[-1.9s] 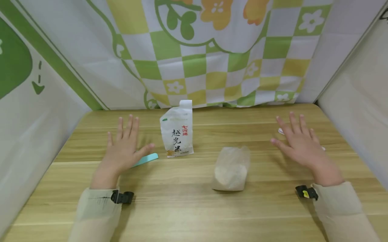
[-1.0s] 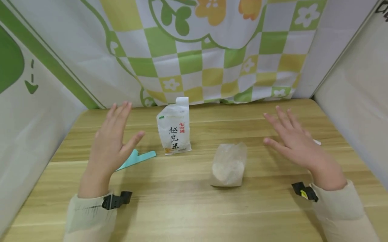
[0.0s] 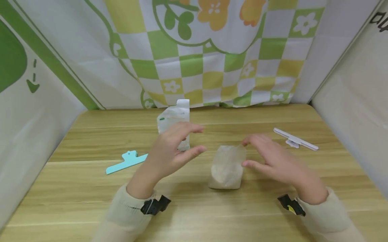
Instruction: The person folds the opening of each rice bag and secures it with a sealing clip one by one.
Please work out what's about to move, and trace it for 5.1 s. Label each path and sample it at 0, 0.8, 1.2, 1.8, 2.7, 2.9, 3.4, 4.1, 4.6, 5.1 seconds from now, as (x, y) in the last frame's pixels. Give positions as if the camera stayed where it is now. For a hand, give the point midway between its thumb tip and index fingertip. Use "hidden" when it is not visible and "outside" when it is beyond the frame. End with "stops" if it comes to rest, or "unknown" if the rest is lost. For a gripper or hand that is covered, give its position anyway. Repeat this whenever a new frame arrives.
left hand: (200, 138) (224, 151) (222, 149) (217, 142) (223, 150) (222, 149) (216, 144) (215, 144) (212, 147) (213, 143)
right hand: (236, 152) (230, 159) (232, 159) (234, 163) (233, 166) (231, 167) (230, 158) (231, 154) (233, 161) (234, 162)

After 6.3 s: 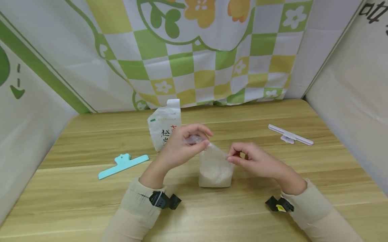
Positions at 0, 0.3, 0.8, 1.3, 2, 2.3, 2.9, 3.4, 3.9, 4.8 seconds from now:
left hand: (205, 139) (202, 139) (205, 146) (210, 153) (216, 154) (212, 151) (204, 149) (200, 146) stops
right hand: (223, 160) (223, 159) (222, 160) (222, 161) (223, 159) (223, 160) (223, 160) (223, 159) (222, 156) (270, 122)

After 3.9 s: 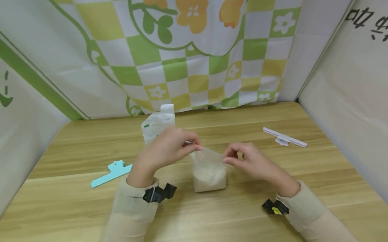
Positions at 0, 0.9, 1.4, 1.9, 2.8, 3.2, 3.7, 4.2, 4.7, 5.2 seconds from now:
red and white sealing clip: (284, 138) (284, 138) (284, 138) (281, 136) (281, 138) (280, 133) (278, 129) (279, 130) (266, 137) (249, 142)
right hand: (218, 159) (264, 124) (271, 130) (272, 140) (272, 139) (273, 134) (274, 127) (274, 127) (261, 132) (248, 138)

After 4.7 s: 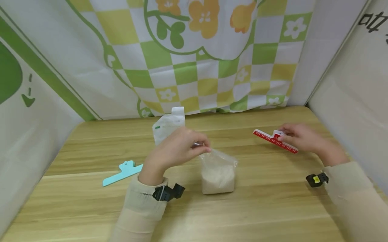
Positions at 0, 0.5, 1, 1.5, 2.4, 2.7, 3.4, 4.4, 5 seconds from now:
red and white sealing clip: (275, 141) (258, 145) (252, 154) (246, 156) (243, 158) (239, 158) (233, 156) (230, 154) (228, 153)
left hand: (205, 151) (205, 150) (205, 150) (205, 150) (206, 150) (206, 149) (207, 149) (194, 150) (196, 151)
right hand: (270, 135) (256, 141) (249, 148) (243, 150) (241, 153) (238, 153) (232, 151) (229, 149) (227, 147)

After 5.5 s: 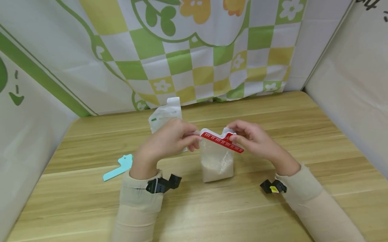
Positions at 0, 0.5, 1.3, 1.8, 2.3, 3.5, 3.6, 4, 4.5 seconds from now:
clear plastic bag of rice: (217, 161) (218, 160) (224, 154) (227, 152) stops
red and white sealing clip: (222, 141) (219, 140) (224, 137) (230, 135) stops
left hand: (195, 142) (196, 144) (204, 140) (211, 137) (209, 136) (209, 140) (209, 142) (209, 143) (203, 142)
right hand: (222, 136) (219, 136) (225, 133) (231, 131) (230, 130) (232, 149) (233, 150) (233, 151) (231, 142)

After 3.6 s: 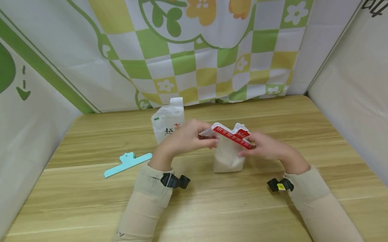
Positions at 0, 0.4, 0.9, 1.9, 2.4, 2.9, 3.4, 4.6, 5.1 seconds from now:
white printed rice bag: (168, 124) (168, 124) (168, 124) (168, 124) (168, 124) (168, 124) (168, 124) (167, 132) (166, 133)
left hand: (211, 143) (211, 144) (205, 142) (154, 120) (140, 115) (144, 118) (149, 121) (151, 123) (151, 125)
right hand: (234, 152) (234, 153) (232, 144) (245, 116) (210, 136) (173, 148) (168, 136) (168, 112) (166, 111)

